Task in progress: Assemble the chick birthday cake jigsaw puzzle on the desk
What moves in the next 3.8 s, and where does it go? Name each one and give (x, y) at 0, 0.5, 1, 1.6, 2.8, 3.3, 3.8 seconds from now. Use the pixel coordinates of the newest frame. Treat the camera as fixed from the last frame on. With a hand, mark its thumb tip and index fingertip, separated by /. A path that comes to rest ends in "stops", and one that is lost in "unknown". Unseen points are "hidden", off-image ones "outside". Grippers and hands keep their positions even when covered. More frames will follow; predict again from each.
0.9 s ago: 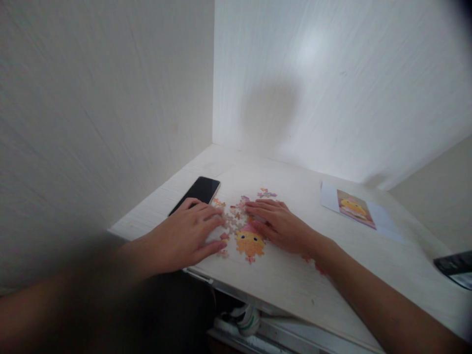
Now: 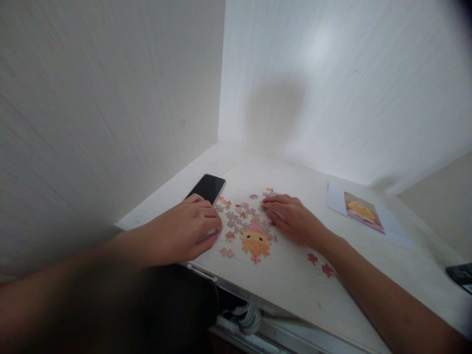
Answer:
pink and beige puzzle piece cluster: (227, 253) (230, 254) (240, 260) (257, 265) (263, 262) stops
right hand: (269, 213)/(260, 209) (274, 209)/(273, 213) (274, 209)/(269, 209) (275, 209)/(271, 211) (275, 208)/(271, 212) (262, 238)/(257, 214) (261, 240)/(255, 215)

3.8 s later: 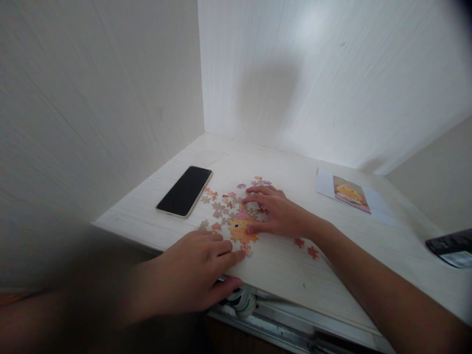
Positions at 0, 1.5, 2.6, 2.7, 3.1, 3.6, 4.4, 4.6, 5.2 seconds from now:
small pink puzzle piece: hidden (255, 197) (238, 223) (238, 223) (239, 224) (238, 234) (235, 251) stops
left hand: (236, 281)/(245, 259) (226, 241)/(230, 240) (235, 235)/(238, 225) (236, 235)/(234, 225) (233, 242)/(237, 230) (228, 246)/(240, 245) (228, 255)/(233, 259) (227, 257)/(233, 261) (231, 258)/(237, 260)
right hand: (247, 229)/(241, 205) (257, 202)/(255, 194) (243, 232)/(238, 215) (243, 233)/(238, 217) (242, 228)/(239, 218) (240, 234)/(236, 221) (241, 225)/(239, 221) (244, 232)/(241, 225) (243, 236)/(241, 229)

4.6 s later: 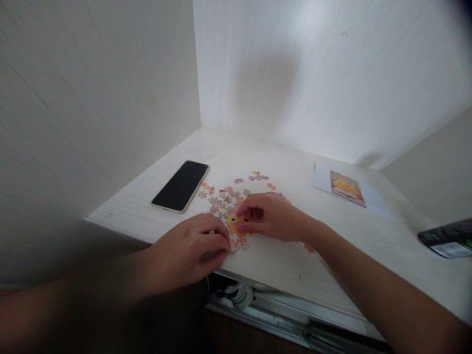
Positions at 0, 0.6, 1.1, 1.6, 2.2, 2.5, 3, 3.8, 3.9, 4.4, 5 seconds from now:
orange and pink puzzle piece: (207, 187) (207, 187) (207, 187) (207, 187) (207, 187) (207, 187) (210, 186) (225, 182) (235, 186) (242, 197) (242, 201)
left hand: (223, 251)/(229, 254) (227, 251)/(234, 253) (206, 213)/(214, 205) (197, 215)/(202, 214) (207, 216)/(208, 215) (194, 190)/(200, 188) (204, 185)/(212, 186) (228, 183)/(223, 184) (240, 192)/(234, 192) (243, 198)/(243, 197) (243, 207)/(242, 201)
right hand: (241, 227)/(238, 219) (240, 230)/(237, 223) (255, 190)/(255, 194) (272, 177)/(269, 178) (281, 175)/(280, 173) (280, 176)/(279, 175) (279, 177)/(277, 177) (259, 184)/(257, 185) (250, 193)/(246, 192) (247, 200)/(247, 198) (249, 200)/(244, 198)

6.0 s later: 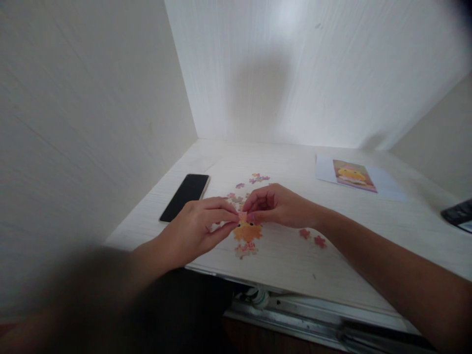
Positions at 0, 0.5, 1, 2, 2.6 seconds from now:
orange and pink puzzle piece: (242, 216) (240, 237) (241, 241) stops
left hand: (237, 227)/(243, 225) (238, 247)/(242, 250) (241, 249)/(247, 253) (238, 261)/(246, 256) (243, 262)/(244, 252)
right hand: (247, 221)/(246, 216) (251, 223)/(246, 224) (252, 232)/(245, 232) (248, 237)/(246, 231) (246, 239)/(246, 231)

